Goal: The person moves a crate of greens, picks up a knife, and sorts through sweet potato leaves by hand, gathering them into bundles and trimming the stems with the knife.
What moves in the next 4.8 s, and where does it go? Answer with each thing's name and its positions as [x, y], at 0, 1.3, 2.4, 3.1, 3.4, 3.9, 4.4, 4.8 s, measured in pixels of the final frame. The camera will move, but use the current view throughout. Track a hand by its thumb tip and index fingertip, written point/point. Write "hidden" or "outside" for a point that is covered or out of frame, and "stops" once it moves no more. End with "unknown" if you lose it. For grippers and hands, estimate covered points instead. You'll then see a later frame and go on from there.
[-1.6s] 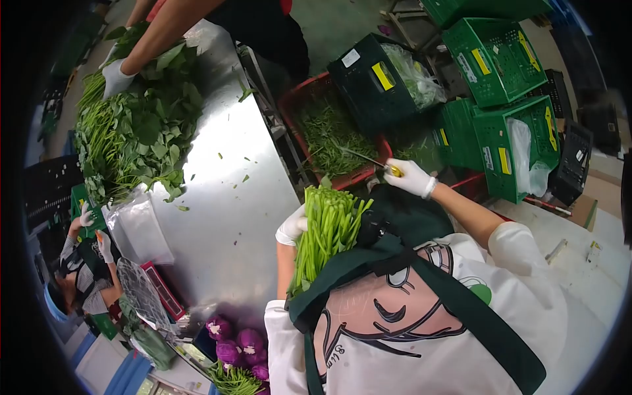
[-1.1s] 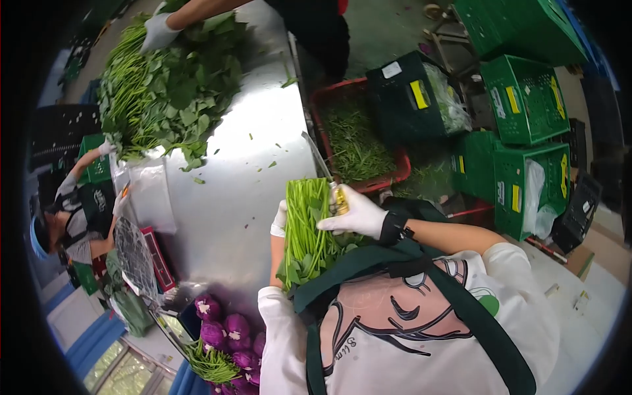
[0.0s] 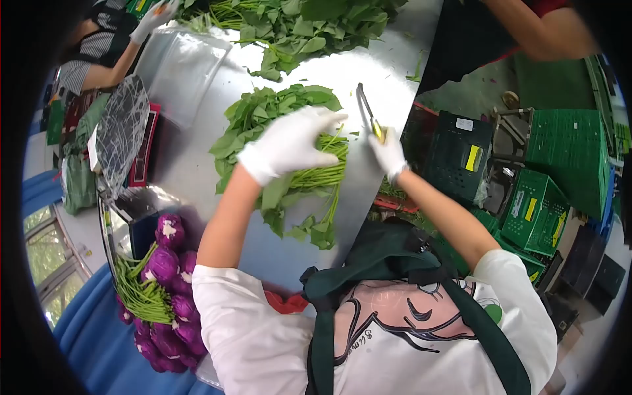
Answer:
knife with wooden handle: [372, 118] [355, 113] [355, 113] [355, 113] [356, 106] [298, 264] [286, 278] [277, 288]
bunch of sweet potato leaves: [281, 163] [274, 180] [268, 185] [228, 249] [230, 260] [191, 305] [233, 271] [260, 224]
left hand: [331, 156]/[342, 116] [294, 193]/[301, 184] [285, 202]/[295, 192] [242, 292]/[252, 264] [255, 305]/[263, 281] [238, 350]/[234, 329] [255, 303]/[255, 270] [283, 247]/[288, 226]
right hand: [371, 137]/[380, 131] [320, 201]/[330, 173] [314, 185]/[314, 176] [290, 251]/[269, 213] [355, 120]/[363, 106] [304, 267]/[297, 254] [312, 229]/[302, 223] [304, 221]/[308, 189]

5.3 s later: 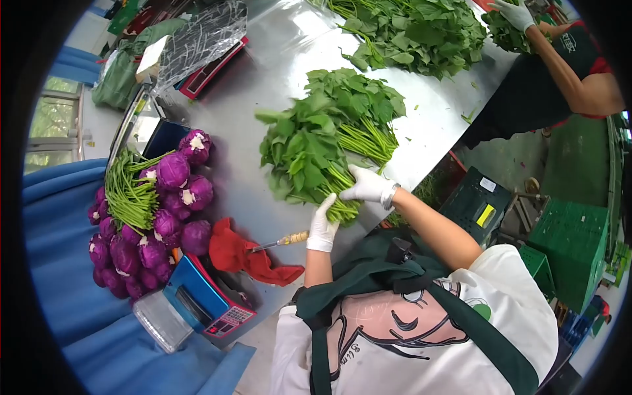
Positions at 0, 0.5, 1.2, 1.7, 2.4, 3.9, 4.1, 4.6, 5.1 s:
bunch of sweet potato leaves: [309, 161] [298, 164] [279, 166] [325, 155] [334, 167] [313, 199] [325, 211] [359, 199] [364, 177]
left hand: [332, 194]/[333, 188] [326, 194]/[332, 189] [308, 205]/[314, 199] [353, 225]/[369, 214] [363, 233]/[366, 215] [345, 223]/[342, 212] [336, 236]/[331, 224] [335, 241]/[337, 229] [362, 233]/[347, 215]
right hand: [340, 196]/[347, 168] [338, 194]/[340, 175] [378, 145]/[388, 116] [360, 206]/[352, 192] [375, 222]/[362, 203] [360, 230]/[358, 212] [365, 220]/[361, 206] [367, 229]/[359, 211] [365, 215]/[354, 197]

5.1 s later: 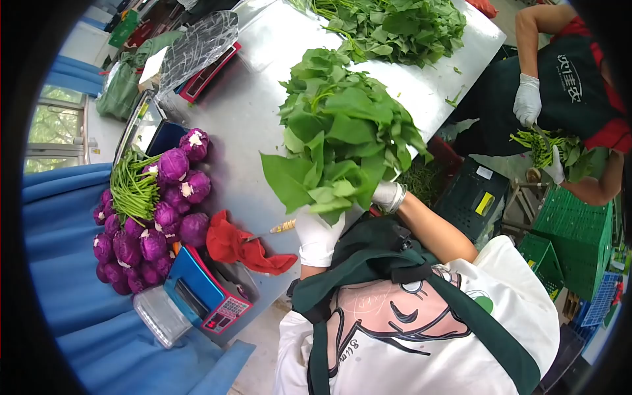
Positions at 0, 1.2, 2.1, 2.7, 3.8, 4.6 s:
bunch of sweet potato leaves: [341, 153] [306, 157] [323, 135] [324, 152] [329, 134] [329, 141]
left hand: [342, 207]/[327, 190] [338, 200]/[330, 185] [360, 199]/[344, 179] [344, 200]/[345, 189] [352, 192]/[345, 179] [357, 203]/[356, 182]
right hand: [344, 189]/[334, 174] [341, 204]/[355, 192] [338, 203]/[349, 177] [351, 178]/[346, 163] [371, 192]/[366, 174] [371, 182]/[372, 181]

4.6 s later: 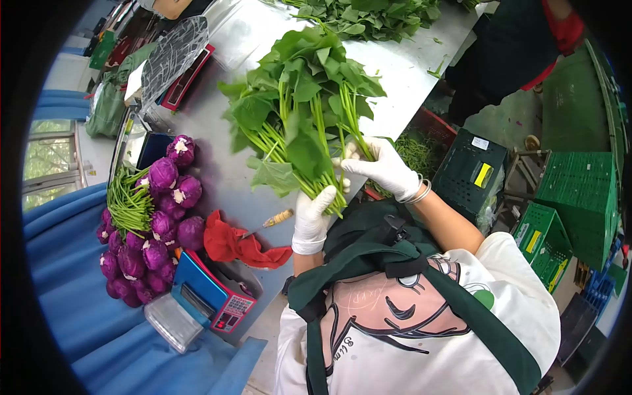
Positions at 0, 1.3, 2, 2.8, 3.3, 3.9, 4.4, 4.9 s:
bunch of sweet potato leaves: [296, 128] [273, 106] [247, 119] [276, 106] [274, 113] [293, 101] [269, 107] [275, 144]
left hand: [334, 188]/[332, 166] [343, 162]/[331, 148] [315, 172]/[300, 158] [340, 175]/[333, 159] [327, 166]/[315, 152] [343, 168]/[332, 151] [300, 164]/[310, 148] [323, 186]/[313, 168]
right hand: [343, 164]/[345, 163] [362, 120]/[356, 114] [383, 173]/[376, 170] [308, 151]/[316, 135] [353, 177]/[338, 175] [418, 108]/[408, 102] [374, 119]/[359, 130] [327, 172]/[328, 152]

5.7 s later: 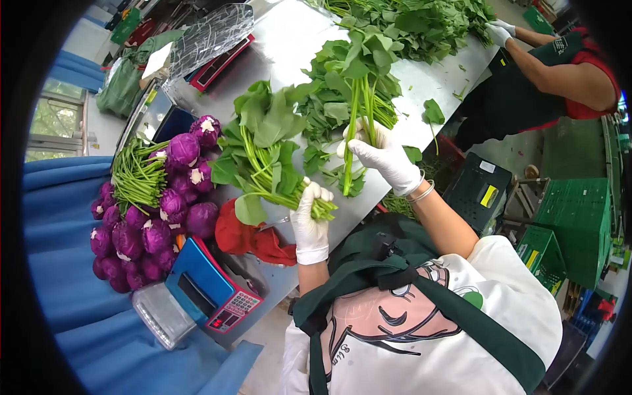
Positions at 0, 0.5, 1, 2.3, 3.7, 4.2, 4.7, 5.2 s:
bunch of sweet potato leaves: [262, 158] [269, 148] [269, 144] [258, 138] [264, 144] [253, 134] [248, 139] [257, 138]
small handful of sweet potato stems: [361, 94] [317, 102] [311, 73] [304, 118] [358, 131] [376, 68] [343, 88] [340, 86]
left hand: [307, 189]/[307, 182] [321, 179]/[305, 160] [319, 170]/[316, 165] [333, 181]/[330, 181] [291, 165]/[295, 158] [309, 158]/[304, 153] [318, 168]/[305, 158] [329, 167]/[303, 155]
right hand: [351, 143]/[349, 136] [318, 161]/[317, 148] [336, 122]/[333, 107] [322, 154]/[313, 144] [341, 196]/[335, 181] [384, 120]/[387, 90] [333, 134]/[331, 129] [333, 143]/[327, 127]

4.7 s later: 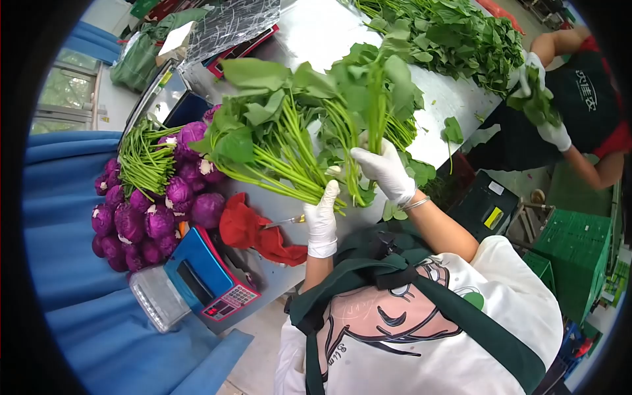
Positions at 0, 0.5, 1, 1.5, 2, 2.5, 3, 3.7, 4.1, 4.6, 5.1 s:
bunch of sweet potato leaves: [265, 143] [274, 144] [266, 152] [233, 171] [252, 169] [253, 175] [250, 176] [294, 154] [250, 154] [261, 159] [241, 160]
small handful of sweet potato stems: [370, 104] [368, 104] [363, 97] [329, 120] [338, 113] [328, 117] [310, 149] [355, 132] [337, 114] [330, 114] [336, 121]
left hand: [334, 182]/[321, 169] [345, 185]/[320, 167] [330, 183]/[309, 171] [317, 181]/[302, 173] [314, 180]/[298, 172] [309, 184]/[306, 176] [314, 176]/[306, 170] [322, 174]/[317, 158] [323, 178]/[307, 168] [335, 182]/[318, 168] [332, 176]/[319, 169]
right hand: [354, 152]/[352, 144] [354, 163]/[349, 143] [355, 146]/[348, 136] [330, 179]/[327, 172] [335, 168]/[325, 159] [335, 182]/[326, 164] [336, 192]/[326, 175] [349, 190]/[346, 180] [334, 175]/[332, 168] [340, 165]/[334, 162] [340, 172]/[337, 143]

